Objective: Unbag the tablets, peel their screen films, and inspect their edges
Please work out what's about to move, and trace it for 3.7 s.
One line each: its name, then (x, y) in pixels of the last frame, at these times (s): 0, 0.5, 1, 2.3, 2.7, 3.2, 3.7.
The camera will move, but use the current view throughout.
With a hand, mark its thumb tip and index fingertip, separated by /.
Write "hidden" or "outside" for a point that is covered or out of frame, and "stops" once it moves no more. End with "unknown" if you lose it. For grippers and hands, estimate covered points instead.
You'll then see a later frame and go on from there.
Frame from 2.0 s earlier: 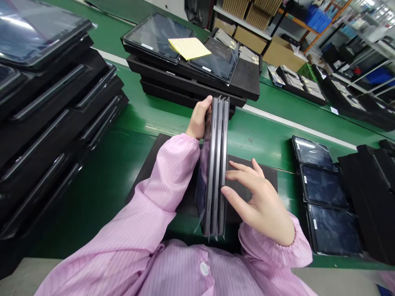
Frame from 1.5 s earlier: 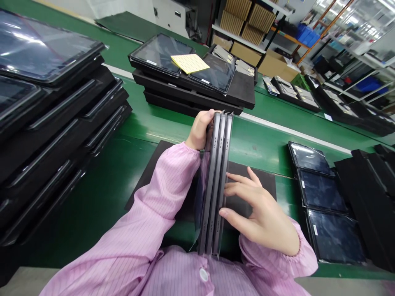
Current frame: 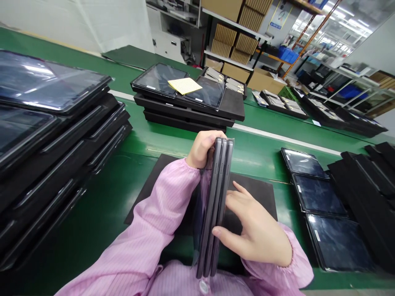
gray tablet in clear film: (223, 206) (222, 206) (222, 206) (227, 218) (229, 217) stops
gray tablet in clear film: (217, 206) (216, 206) (216, 206) (220, 218) (222, 217) stops
gray tablet in clear film: (210, 206) (209, 206) (209, 206) (212, 217) (214, 216) stops
left hand: (220, 131)/(222, 151) (219, 131)/(222, 150) (220, 132)/(222, 151) (227, 145)/(228, 160) (227, 138)/(232, 159) (228, 141)/(237, 157) (230, 141)/(244, 152)
right hand: (209, 228)/(215, 219) (205, 224)/(213, 217) (207, 227)/(212, 219) (212, 234)/(217, 231) (215, 228)/(221, 232) (217, 228)/(223, 233) (216, 225)/(224, 231)

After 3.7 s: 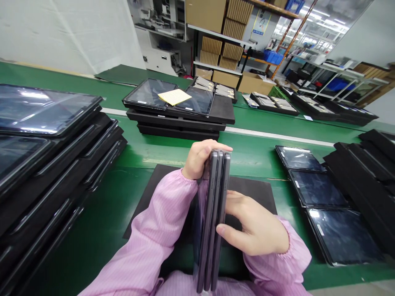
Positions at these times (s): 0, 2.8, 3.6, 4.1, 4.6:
gray tablet in clear film: (222, 219) (233, 190) (233, 185) (233, 186) (234, 189)
gray tablet in clear film: (215, 219) (226, 190) (225, 185) (226, 185) (227, 188)
gray tablet in clear film: (207, 219) (218, 189) (218, 185) (219, 185) (219, 188)
right hand: (210, 229)/(219, 234) (227, 217)/(225, 168) (206, 238)/(221, 162) (198, 268)/(219, 159) (234, 237)/(229, 166)

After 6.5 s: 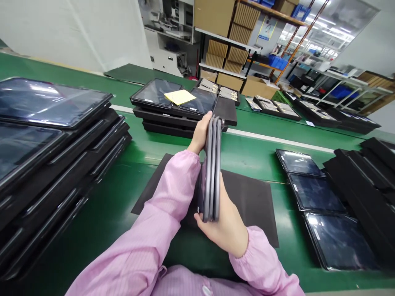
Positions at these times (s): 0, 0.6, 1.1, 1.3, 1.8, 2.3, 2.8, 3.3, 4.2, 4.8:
gray tablet in clear film: (217, 169) (215, 169) (215, 167) (215, 167) (214, 167) (214, 167) (216, 169) (218, 174) (222, 196) (221, 198)
gray tablet in clear film: (212, 169) (210, 169) (210, 167) (210, 167) (209, 167) (209, 167) (211, 169) (213, 174) (217, 196) (215, 197)
gray tablet in clear film: (207, 169) (205, 169) (205, 167) (205, 167) (204, 168) (204, 167) (205, 169) (207, 174) (211, 195) (209, 197)
left hand: (212, 105)/(216, 124) (206, 113)/(213, 124) (203, 109)/(213, 126) (204, 110)/(212, 125) (205, 110)/(215, 127) (205, 111)/(215, 127) (208, 110)/(214, 128) (210, 112)/(216, 128) (214, 136)/(226, 135) (222, 167)/(226, 141)
right hand: (200, 212)/(215, 168) (200, 226)/(211, 168) (209, 226)/(213, 168) (213, 219)/(213, 168) (203, 220)/(211, 170) (198, 224)/(208, 171) (206, 215)/(210, 178) (212, 206)/(212, 184) (227, 160)/(226, 137) (221, 171)/(224, 139)

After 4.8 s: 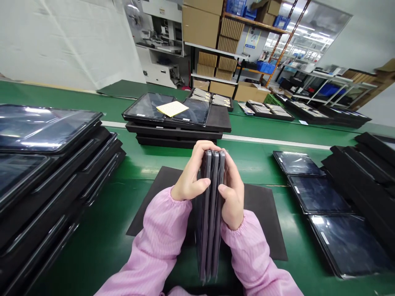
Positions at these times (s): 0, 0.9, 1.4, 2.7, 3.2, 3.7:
gray tablet in clear film: (218, 214) (220, 223) (225, 231) hidden (181, 208) hidden
gray tablet in clear film: (212, 214) (213, 222) (216, 229) (185, 253) (180, 204) hidden
gray tablet in clear film: (206, 214) (205, 222) (209, 228) (176, 254) (173, 204) hidden
left hand: (216, 181)/(219, 152) (214, 176)/(220, 158) (228, 189)/(226, 168) (194, 222)/(201, 189) (153, 188)/(172, 173) (162, 211)/(172, 193)
right hand: (217, 183)/(217, 150) (208, 192)/(220, 155) (226, 183)/(228, 165) unknown

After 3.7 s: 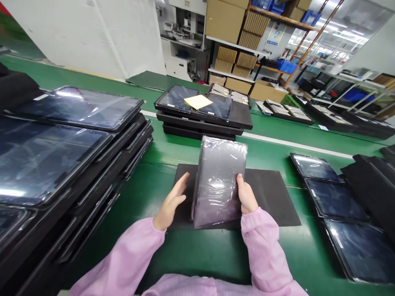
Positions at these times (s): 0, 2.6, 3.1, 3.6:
gray tablet in clear film: hidden (249, 193) (276, 194) (271, 195)

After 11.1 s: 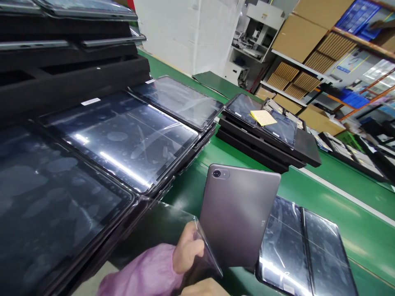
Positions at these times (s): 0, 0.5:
gray tablet in clear film: (238, 215) (227, 215)
left hand: (199, 251)/(203, 233) (199, 241)/(203, 234)

